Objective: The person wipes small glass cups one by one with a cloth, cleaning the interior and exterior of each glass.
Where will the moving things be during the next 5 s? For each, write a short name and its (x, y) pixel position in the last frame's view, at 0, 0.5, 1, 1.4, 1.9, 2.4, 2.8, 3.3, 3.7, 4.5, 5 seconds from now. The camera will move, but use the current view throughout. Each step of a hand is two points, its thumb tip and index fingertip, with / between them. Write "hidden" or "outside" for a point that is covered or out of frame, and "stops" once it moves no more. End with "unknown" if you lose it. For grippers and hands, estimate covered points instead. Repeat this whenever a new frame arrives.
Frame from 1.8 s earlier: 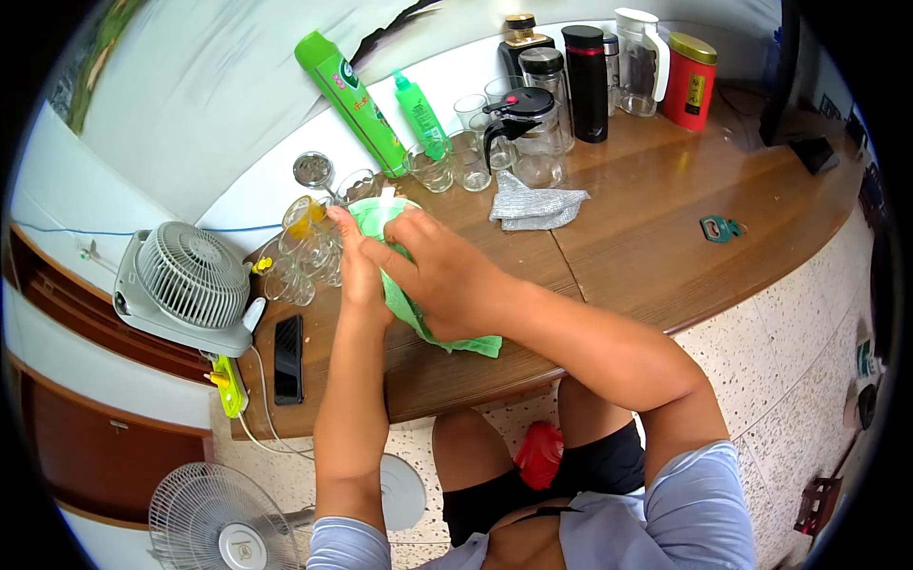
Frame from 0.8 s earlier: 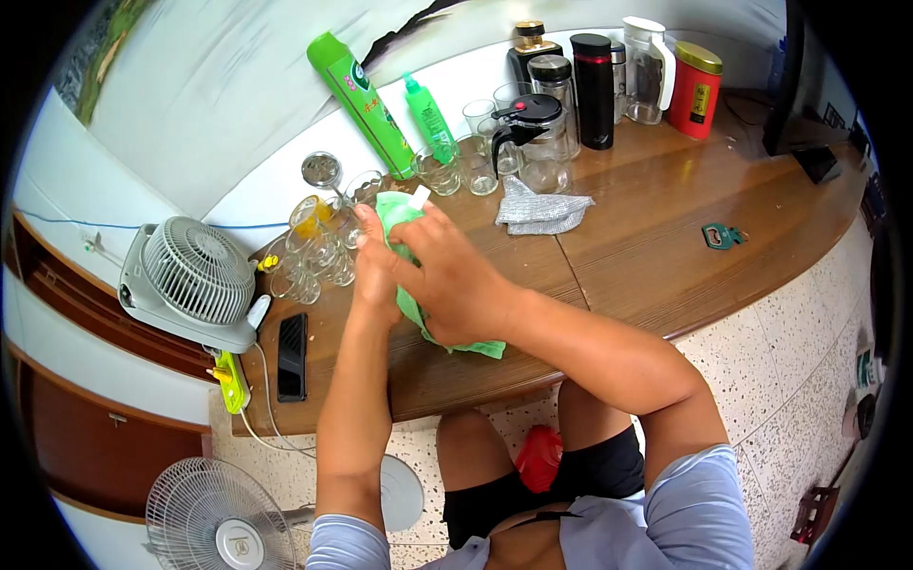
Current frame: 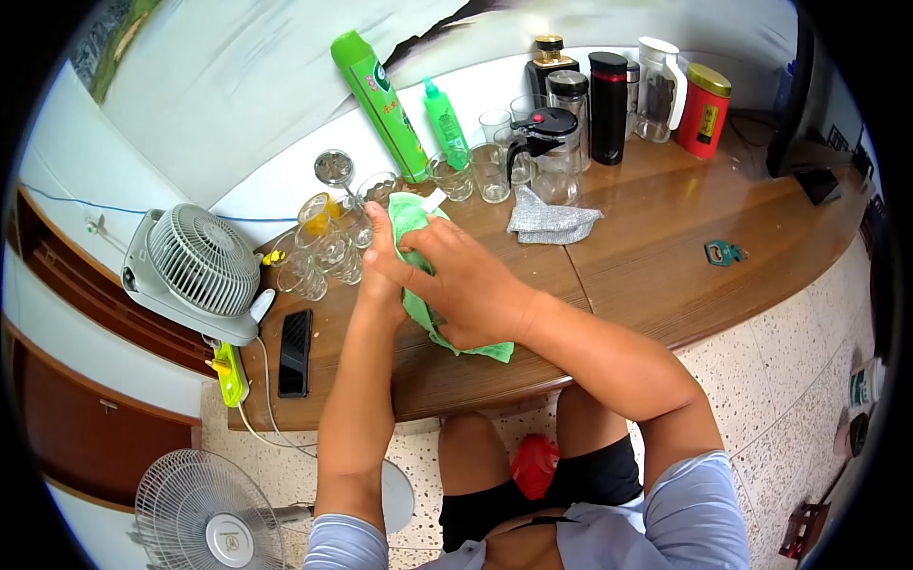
clear drinking glass: (418, 265) (455, 231) (431, 263) (452, 243) (418, 259) (446, 236) (423, 267) (446, 241) (417, 261) (422, 266) (455, 218)
green cleaning cloth: (418, 302) (463, 315) (426, 307) (458, 322) (431, 318) (461, 318) (421, 304) (465, 329) (416, 311) (423, 304) (466, 317)
left hand: (368, 205)/(430, 214) (427, 210)/(463, 210) (375, 206)/(442, 212) (435, 224)/(458, 212) (360, 201)/(433, 197) (412, 210)/(459, 207) (363, 205)/(426, 210) (429, 216)/(452, 206) (371, 200)/(428, 201) (361, 206)/(421, 200) (428, 214)/(467, 209)
right hand: (438, 305)/(375, 254) (456, 254)/(430, 169) (442, 294)/(382, 224) (458, 262)/(416, 182) (430, 298)/(407, 189) (458, 262)/(435, 178) (442, 301)/(393, 234) (454, 268)/(421, 193) (426, 288)/(403, 199) (441, 297)/(403, 234) (459, 243)/(462, 163)

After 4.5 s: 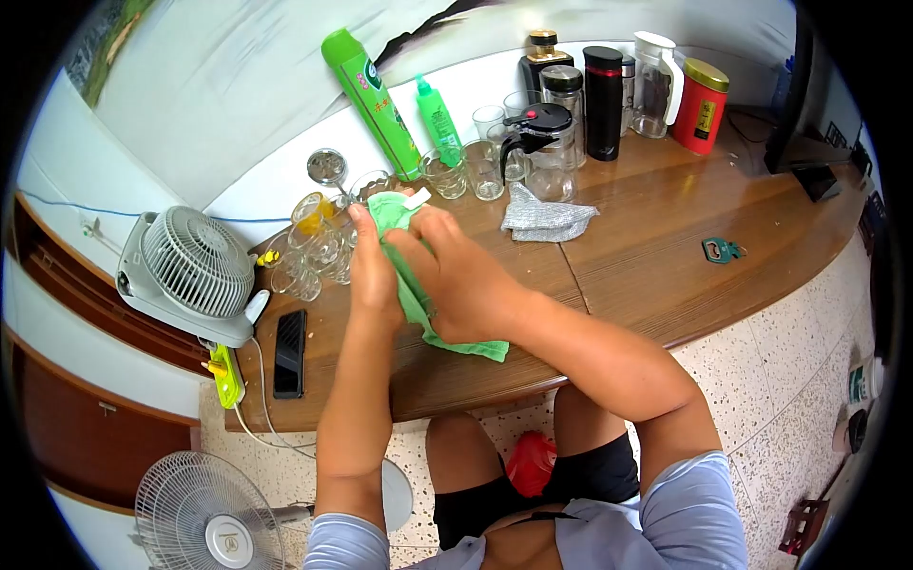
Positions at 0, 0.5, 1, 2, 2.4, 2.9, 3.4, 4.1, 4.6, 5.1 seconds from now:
clear drinking glass: (414, 266) (446, 217) (411, 269) (422, 253) (430, 242) (429, 235) (415, 268) (430, 252) (414, 254) (427, 250)
green cleaning cloth: (415, 305) (459, 317) (415, 307) (441, 327) (455, 327) (455, 325) (429, 323) (448, 330) (439, 331) (450, 331)
left hand: (351, 207)/(413, 199) (418, 214)/(459, 207) (341, 207)/(412, 204) (375, 201)/(437, 202) (387, 203)/(441, 208) (387, 200)/(446, 203) (358, 202)/(424, 209) (380, 199)/(440, 203) (353, 201)/(433, 197) (381, 204)/(437, 206)
right hand: (434, 298)/(393, 234) (451, 243)/(452, 161) (434, 300)/(388, 232) (438, 278)/(407, 201) (441, 272)/(416, 191) (441, 264)/(425, 177) (437, 296)/(392, 222) (445, 280)/(400, 199) (425, 287)/(410, 191) (446, 271)/(408, 202)

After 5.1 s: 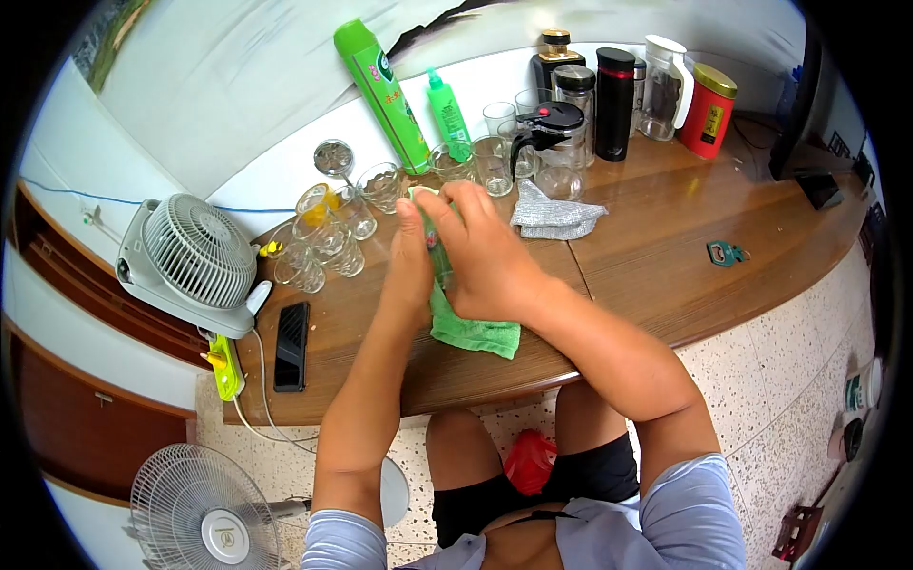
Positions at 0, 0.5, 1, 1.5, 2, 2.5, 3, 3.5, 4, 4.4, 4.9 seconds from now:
clear drinking glass: (438, 242) (445, 228) (429, 263) (442, 231) (427, 248) (438, 242) (454, 216) (426, 272) (440, 215) (433, 239) (451, 227)
green cleaning cloth: (459, 325) (467, 321) (428, 306) (456, 323) (448, 317) (452, 323) (463, 319) (445, 324) (460, 308) (453, 319) (464, 322)
left hand: (394, 194)/(448, 199) (409, 194)/(458, 203) (364, 194)/(428, 198) (418, 196)/(467, 192) (378, 192)/(437, 184) (398, 200)/(448, 195) (422, 206)/(461, 195) (364, 194)/(435, 195) (398, 193)/(456, 186) (389, 195)/(450, 192) (415, 204)/(460, 199)
right hand: (456, 265)/(422, 193) (456, 257)/(438, 174) (446, 293)/(400, 214) (453, 263)/(433, 173) (431, 290)/(406, 185) (443, 271)/(406, 200) (444, 246)/(442, 161) (437, 297)/(386, 225) (436, 257)/(441, 151) (439, 275)/(411, 190) (445, 256)/(431, 166)

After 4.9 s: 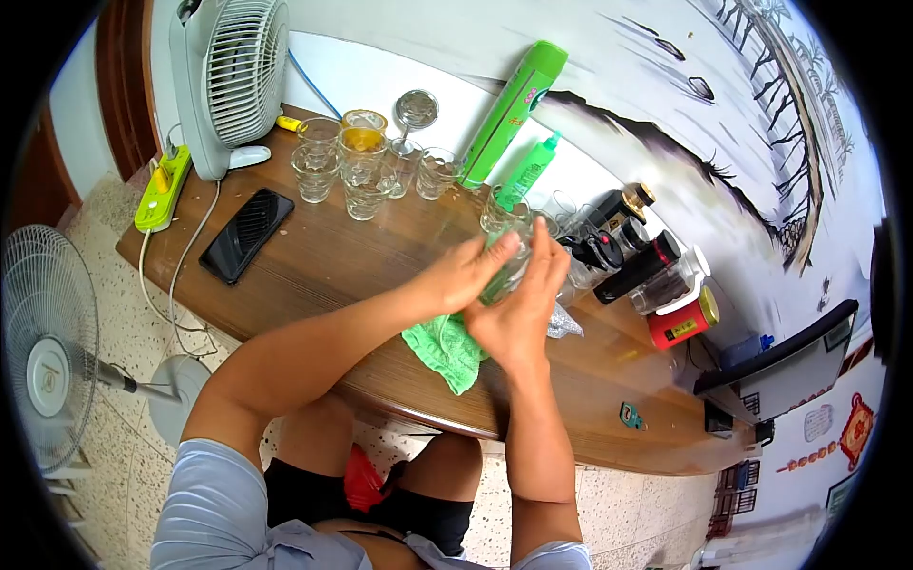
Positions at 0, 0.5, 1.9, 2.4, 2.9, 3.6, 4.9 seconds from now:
clear drinking glass: (506, 266) (459, 284) (511, 259) (484, 271) (515, 258) (503, 266) (459, 284)
green cleaning cloth: (449, 342) (430, 336) (449, 342) (442, 334) (460, 325) (453, 341) (434, 333)
left hand: (510, 232)/(512, 247) (473, 185)/(499, 226) (506, 226)/(516, 243) (491, 203)/(511, 233) (501, 230)/(519, 241) (514, 234)/(520, 244) (481, 191)/(495, 233)
right hand: (478, 281)/(547, 220) (448, 308)/(485, 224) (482, 279)/(549, 223) (461, 292)/(510, 224) (485, 281)/(550, 230) (478, 284)/(543, 216) (447, 309)/(481, 229)

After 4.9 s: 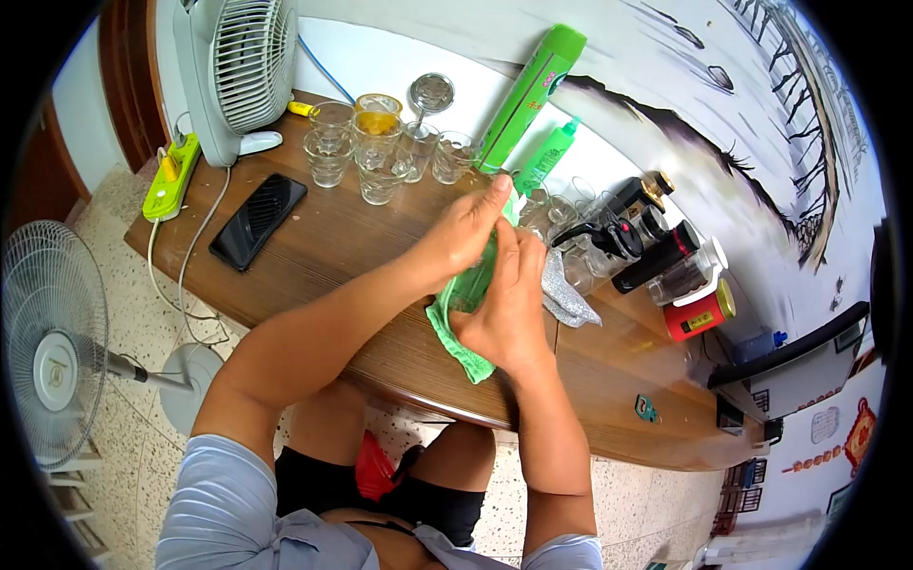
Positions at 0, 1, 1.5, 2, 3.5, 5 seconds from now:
clear drinking glass: (478, 271) (486, 262) (535, 247) (531, 248) (509, 257) (532, 251)
green cleaning cloth: (452, 321) (455, 316) (470, 327) (470, 327) (459, 323) (468, 329)
left hand: (502, 175)/(515, 219) (487, 161)/(536, 202) (540, 226)/(533, 240) (538, 226)/(531, 235) (528, 204)/(531, 224) (540, 229)/(531, 242)
right hand: (465, 297)/(502, 214) (468, 292)/(531, 205) (507, 265)/(568, 213) (506, 265)/(569, 209) (487, 280)/(544, 206) (506, 267)/(569, 209)

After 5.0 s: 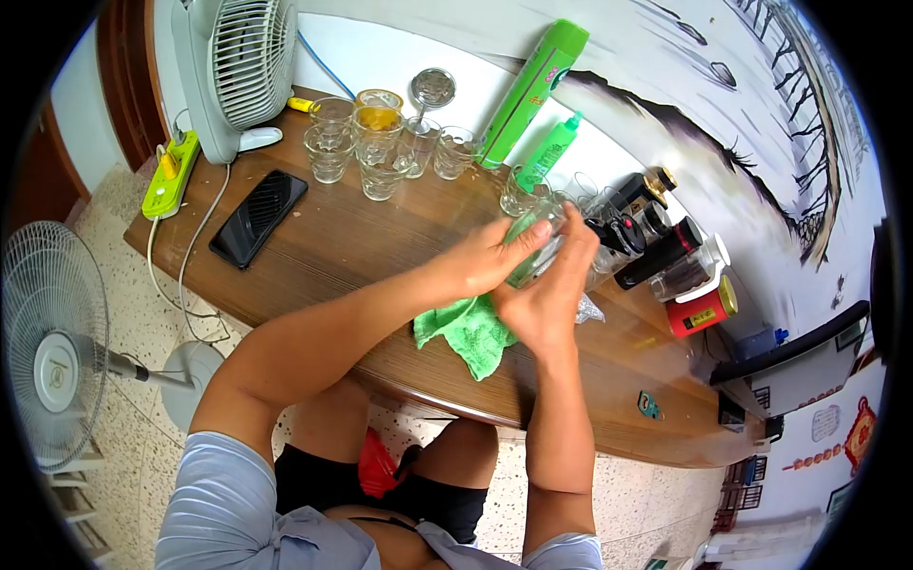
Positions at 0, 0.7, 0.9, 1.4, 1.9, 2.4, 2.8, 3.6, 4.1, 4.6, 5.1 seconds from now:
clear drinking glass: (535, 247) (548, 239) (514, 256) (497, 251) (516, 256) (547, 239) (488, 265) (531, 243) (484, 260) (513, 249) (518, 254)
green cleaning cloth: (471, 325) (475, 322) (462, 321) (462, 315) (468, 323) (480, 327) (456, 314) (474, 314) (447, 316) (465, 316) (464, 323)
left hand: (543, 224)/(534, 237) (553, 234)/(527, 248) (534, 213)/(515, 231) (502, 164)/(540, 214) (534, 205)/(524, 223) (555, 237)/(531, 238) (520, 181)/(529, 214) (535, 189)/(562, 217) (516, 173)/(529, 214) (525, 183)/(543, 225) (535, 212)/(528, 224)
right hand: (509, 263)/(573, 204) (518, 256)/(589, 207) (488, 274)/(541, 204) (477, 284)/(542, 200) (492, 273)/(545, 207) (522, 254)/(586, 210) (475, 287)/(516, 206) (487, 270)/(581, 200) (470, 287)/(520, 203) (486, 273)/(555, 209) (486, 273)/(544, 210)

